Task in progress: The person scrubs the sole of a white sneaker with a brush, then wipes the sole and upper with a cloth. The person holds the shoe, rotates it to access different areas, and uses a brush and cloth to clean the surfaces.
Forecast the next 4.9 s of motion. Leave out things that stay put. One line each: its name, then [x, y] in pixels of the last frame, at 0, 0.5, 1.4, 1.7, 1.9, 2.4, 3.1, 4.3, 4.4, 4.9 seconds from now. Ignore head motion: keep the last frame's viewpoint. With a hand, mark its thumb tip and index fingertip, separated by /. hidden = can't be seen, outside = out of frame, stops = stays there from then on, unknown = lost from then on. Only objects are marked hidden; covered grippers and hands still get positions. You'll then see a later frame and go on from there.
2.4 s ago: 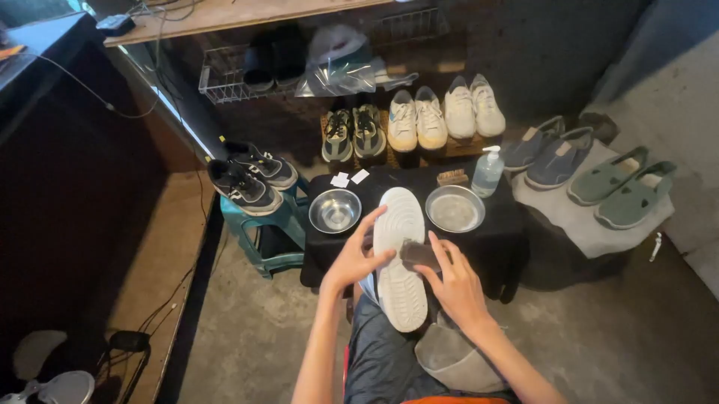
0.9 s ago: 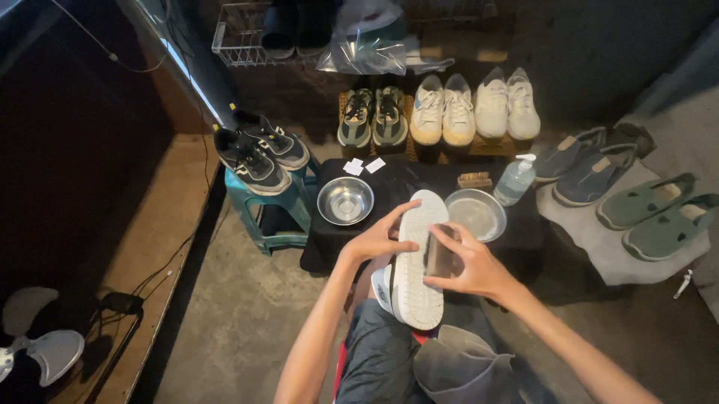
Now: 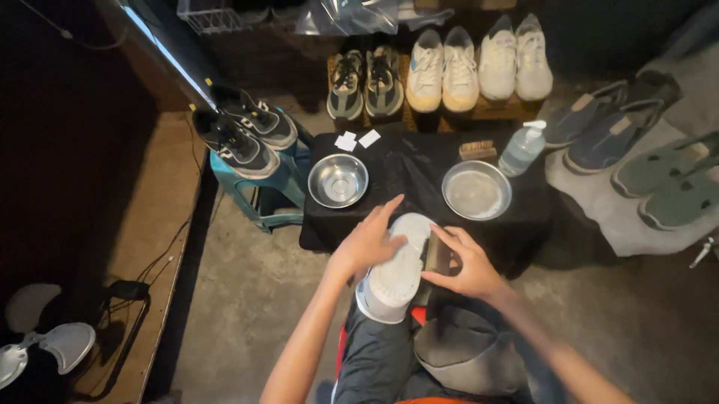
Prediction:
white sneaker: [394, 269] [399, 270] [383, 293] [387, 292] [382, 293] [388, 292] [388, 248] [395, 248] stops
dark wooden scrub brush: [437, 254] [437, 255] [437, 273] [433, 269] [419, 295] [434, 267] [423, 250] [435, 236] [421, 266] [447, 230]
left hand: [405, 242]/[403, 197] [407, 297]/[406, 226] [408, 318]/[402, 268] [410, 316]/[401, 263] [408, 315]/[398, 264] [410, 321]/[398, 263] [404, 272]/[404, 223] [408, 273]/[403, 230] [404, 275]/[404, 230] [411, 275]/[407, 233]
right hand: [423, 280]/[430, 228] [423, 277]/[431, 231] [423, 295]/[429, 247] [418, 290]/[425, 243] [404, 332]/[400, 271] [422, 289]/[427, 242] [406, 276]/[421, 224] [420, 256]/[436, 207] [401, 294]/[408, 239] [427, 248]/[449, 202]

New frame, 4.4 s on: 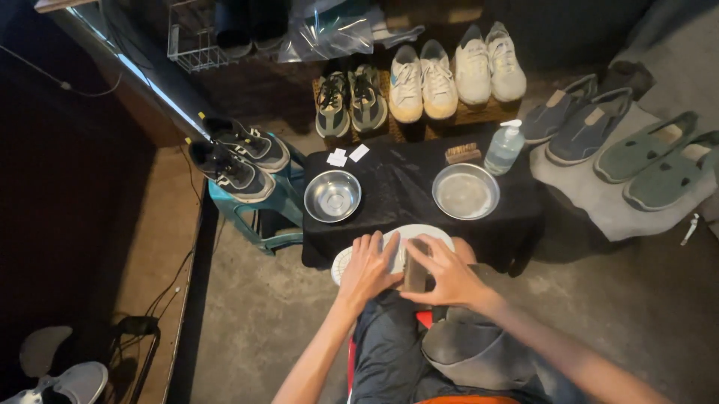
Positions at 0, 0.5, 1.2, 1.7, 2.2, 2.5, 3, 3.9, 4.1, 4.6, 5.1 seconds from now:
white sneaker: [392, 255] [394, 255] [392, 257] [390, 260] [388, 256] [387, 256] [384, 256] [384, 261] [385, 260] [381, 245] [397, 248]
dark wooden scrub brush: [417, 267] [438, 230] [435, 227] [424, 263] [432, 239] [433, 235] [412, 255] [414, 237] [420, 228] [416, 215] [432, 201]
left hand: [402, 278]/[397, 235] [409, 278]/[401, 237] [407, 277]/[398, 241] [406, 280]/[393, 236] [408, 276]/[390, 234] [406, 277]/[380, 231] [400, 280]/[377, 229] [405, 278]/[387, 227] [403, 279]/[386, 225] [408, 261]/[365, 198] [421, 266]/[382, 202]
right hand: [401, 297]/[402, 243] [421, 249]/[437, 203] [417, 247]/[435, 198] [412, 293]/[409, 238] [416, 260]/[430, 208] [419, 257]/[433, 206] [396, 284]/[401, 231] [397, 255]/[412, 206] [402, 245]/[420, 198] [394, 236]/[420, 181] [408, 224]/[435, 173]

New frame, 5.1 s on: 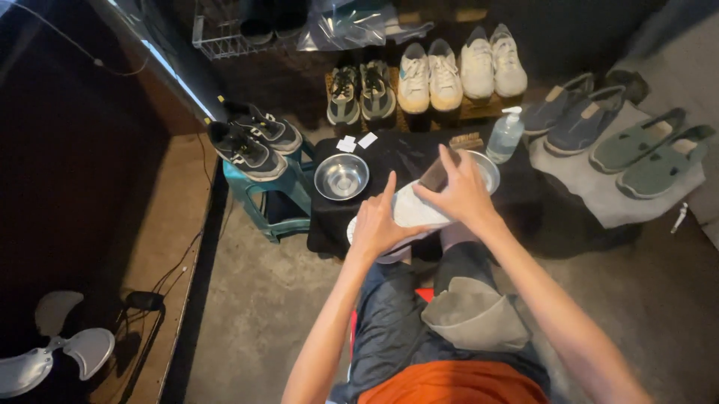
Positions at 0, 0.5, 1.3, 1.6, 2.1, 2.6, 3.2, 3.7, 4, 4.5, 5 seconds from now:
white sneaker: [403, 215] [410, 221] [417, 220] [419, 221] [419, 221] [419, 222] [422, 223] [418, 222] [420, 220] [423, 222] [425, 224]
dark wooden scrub brush: [438, 172] [431, 202] [429, 202] [437, 205] [458, 178] [424, 205] [421, 206] [451, 179] [446, 177] [424, 201] [423, 199]
left hand: [426, 232]/[391, 173] [433, 240]/[402, 176] [431, 238]/[401, 181] [428, 229]/[408, 184] [433, 233]/[405, 185] [422, 231]/[401, 189] [420, 230]/[402, 189] [427, 232]/[393, 194] [424, 237]/[399, 195] [423, 233]/[399, 194] [427, 237]/[403, 190]
right hand: [415, 193]/[441, 147] [417, 219]/[429, 167] [410, 220]/[428, 169] [417, 222]/[435, 173] [438, 193]/[464, 152] [410, 228]/[416, 176] [409, 230]/[414, 179] [428, 195]/[453, 153] [425, 194]/[450, 153] [411, 222]/[419, 172] [408, 220]/[417, 172]

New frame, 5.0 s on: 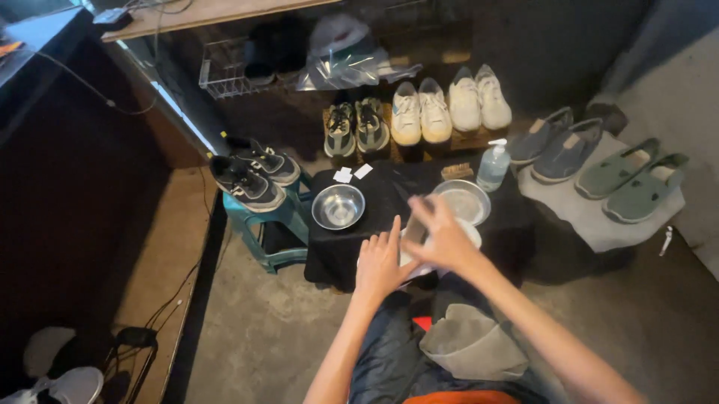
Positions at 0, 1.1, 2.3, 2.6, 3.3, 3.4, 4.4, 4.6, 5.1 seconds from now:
dark wooden scrub brush: [417, 227] [444, 204] [428, 238] [430, 242] [429, 235] [439, 211] [438, 213] [433, 245] [442, 214]
right hand: [403, 247]/[409, 200] [427, 218]/[445, 177] [415, 263]/[418, 211] [415, 271]/[418, 220] [419, 259]/[418, 211] [423, 239]/[430, 194] [432, 244]/[426, 193] [433, 278]/[413, 223] [430, 242]/[438, 192]

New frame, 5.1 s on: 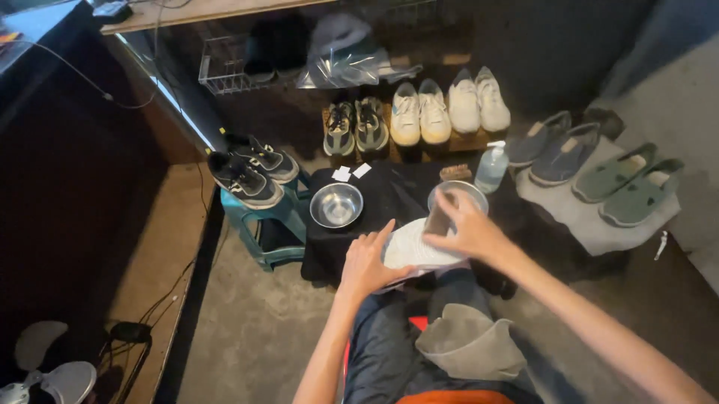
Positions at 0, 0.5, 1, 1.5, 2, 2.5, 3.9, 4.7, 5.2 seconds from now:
dark wooden scrub brush: [439, 214] [424, 251] [437, 220] [432, 235] [426, 245] [436, 234] [437, 237] [430, 250] [450, 225]
right hand: [427, 242]/[435, 192] [415, 286]/[410, 230] [426, 247]/[429, 195] [419, 264]/[427, 207] [416, 278]/[413, 221] [427, 262]/[426, 206] [422, 266]/[430, 212] [420, 284]/[416, 230] [436, 245]/[450, 202]

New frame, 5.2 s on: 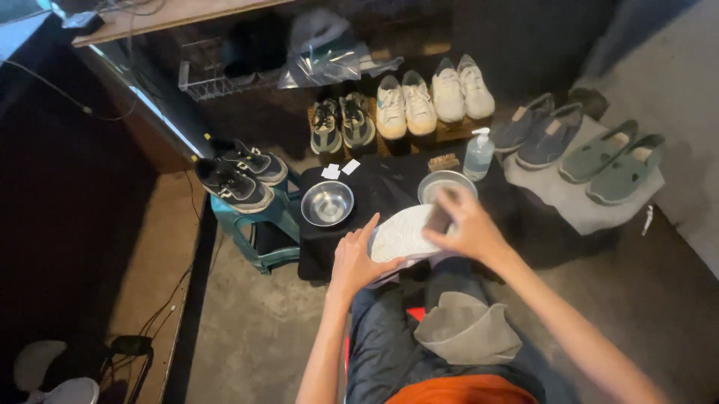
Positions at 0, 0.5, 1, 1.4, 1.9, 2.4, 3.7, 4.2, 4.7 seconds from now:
dark wooden scrub brush: [438, 215] [418, 222] [415, 237] [412, 228] [427, 203] [399, 229] [407, 231] [416, 209] [400, 233]
right hand: [425, 236]/[436, 193] [406, 247]/[409, 196] [408, 271]/[396, 219] [404, 258]/[401, 204] [408, 215]/[431, 180] [388, 252]/[397, 204] [393, 251]/[408, 203] [400, 223]/[420, 183] [388, 255]/[397, 206]

